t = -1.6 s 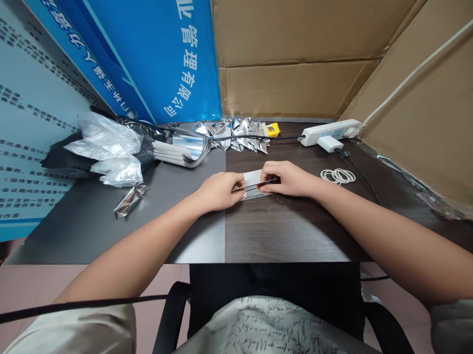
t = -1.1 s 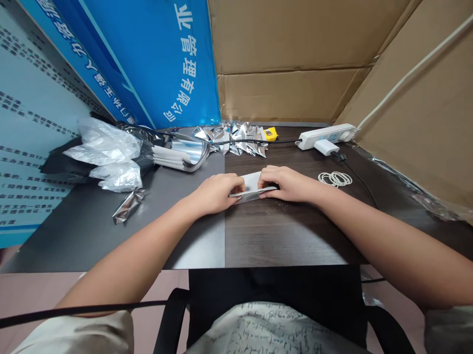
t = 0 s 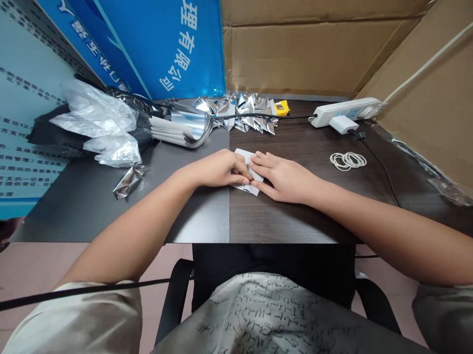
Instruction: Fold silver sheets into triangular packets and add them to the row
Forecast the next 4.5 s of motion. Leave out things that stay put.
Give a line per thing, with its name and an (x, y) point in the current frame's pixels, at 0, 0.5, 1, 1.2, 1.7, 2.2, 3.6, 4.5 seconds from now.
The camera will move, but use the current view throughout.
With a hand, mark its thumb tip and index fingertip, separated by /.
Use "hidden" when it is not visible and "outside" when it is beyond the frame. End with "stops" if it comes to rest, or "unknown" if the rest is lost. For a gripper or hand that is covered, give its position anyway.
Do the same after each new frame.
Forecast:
left hand: (246, 184)/(251, 186) (247, 185)/(247, 184) stops

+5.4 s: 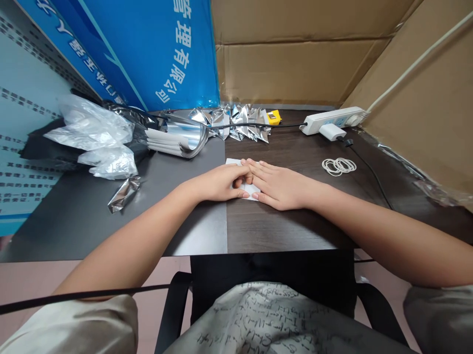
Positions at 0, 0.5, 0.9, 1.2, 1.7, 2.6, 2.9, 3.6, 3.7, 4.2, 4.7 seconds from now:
left hand: (248, 196)/(246, 186) (247, 195)/(245, 185) (249, 195)/(234, 194) (248, 209)/(238, 205) (242, 195)/(244, 182) (248, 187)/(245, 171) (251, 205)/(247, 197) (252, 197)/(247, 195) (244, 188)/(245, 180) (244, 197)/(236, 182) (247, 205)/(236, 188)
right hand: (252, 197)/(240, 173) (250, 197)/(239, 167) (248, 191)/(240, 167) (248, 194)/(239, 168) (250, 196)/(237, 166) (251, 197)/(240, 157) (252, 197)/(240, 157) (254, 196)/(240, 161) (255, 192)/(239, 164) (252, 191)/(243, 167) (257, 191)/(242, 178)

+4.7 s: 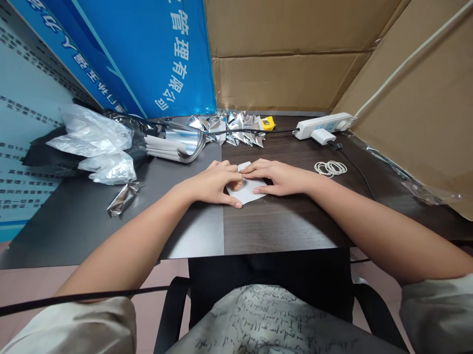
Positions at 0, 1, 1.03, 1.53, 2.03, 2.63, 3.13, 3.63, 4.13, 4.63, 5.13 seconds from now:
left hand: (243, 208)/(233, 191) (252, 185)/(252, 183) (253, 186)/(252, 184) (249, 199)/(255, 195) (245, 199)/(255, 193) (248, 202)/(256, 194) (248, 201)/(257, 193) (247, 202)/(256, 197) (247, 208)/(250, 200) (242, 211)/(248, 202) (234, 183)/(239, 182)
right hand: (253, 193)/(238, 182) (254, 190)/(252, 188) (254, 190)/(253, 189) (257, 191)/(253, 190) stops

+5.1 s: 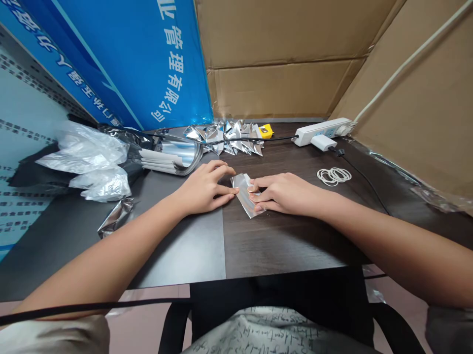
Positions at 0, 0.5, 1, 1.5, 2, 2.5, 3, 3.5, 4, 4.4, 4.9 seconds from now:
silver foil sheet with white backing: (247, 195) (247, 195) (248, 196) (251, 198) (248, 200) (245, 202) (247, 204) (246, 213) (247, 215) (245, 216) (243, 219)
left hand: (234, 196)/(239, 194) (230, 184)/(229, 183) (249, 234)/(253, 228) (246, 211)/(250, 211) (239, 195)/(241, 191) (236, 194)/(226, 193) (235, 192)/(229, 190) (233, 195)/(233, 191) (228, 202)/(231, 204) (229, 206)/(235, 205) (226, 207)/(231, 209)
right hand: (255, 206)/(255, 208) (255, 207)/(257, 208) (257, 207)/(254, 207) (257, 209)/(253, 206) (251, 204)/(252, 201) (252, 197)/(257, 200) (249, 203)/(252, 202) (247, 208)/(244, 208) (246, 207)/(247, 211) (243, 205)/(239, 207) (240, 209)/(236, 206)

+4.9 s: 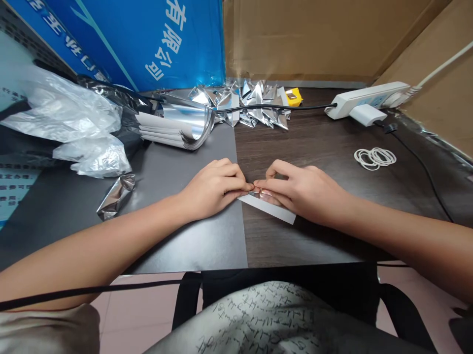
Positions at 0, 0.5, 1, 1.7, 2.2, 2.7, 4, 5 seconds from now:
left hand: (246, 189)/(251, 192) (243, 189)/(249, 194) (240, 190)/(250, 193) (242, 190)/(248, 194) (237, 189)/(248, 196) (236, 189)/(249, 196) (241, 195)/(242, 197) (239, 195)/(243, 198)
right hand: (263, 192)/(256, 188) (259, 196)/(253, 191) (261, 197)/(254, 194) (261, 199)/(259, 198) (263, 199)/(262, 200) (261, 199)/(265, 199) (265, 195)/(256, 192) (276, 196)/(259, 196)

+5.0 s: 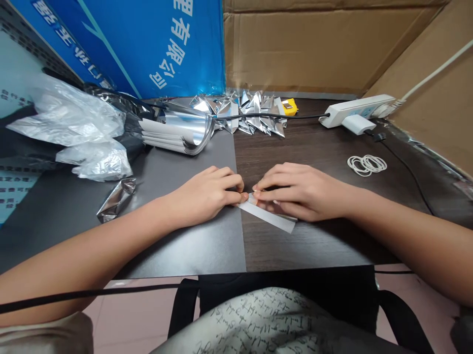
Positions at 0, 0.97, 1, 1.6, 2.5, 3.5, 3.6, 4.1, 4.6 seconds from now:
left hand: (239, 199)/(242, 202) (236, 198)/(246, 199) (236, 199)/(247, 199) (236, 198)/(248, 199) (236, 197)/(248, 198) (249, 211)/(254, 202) stops
right hand: (274, 200)/(258, 200) (270, 217)/(254, 207) (270, 217)/(254, 207) (270, 216)/(254, 208) (269, 217)/(252, 208) (270, 215)/(256, 208) (271, 215)/(257, 208) (271, 213)/(255, 209) (272, 217)/(259, 199)

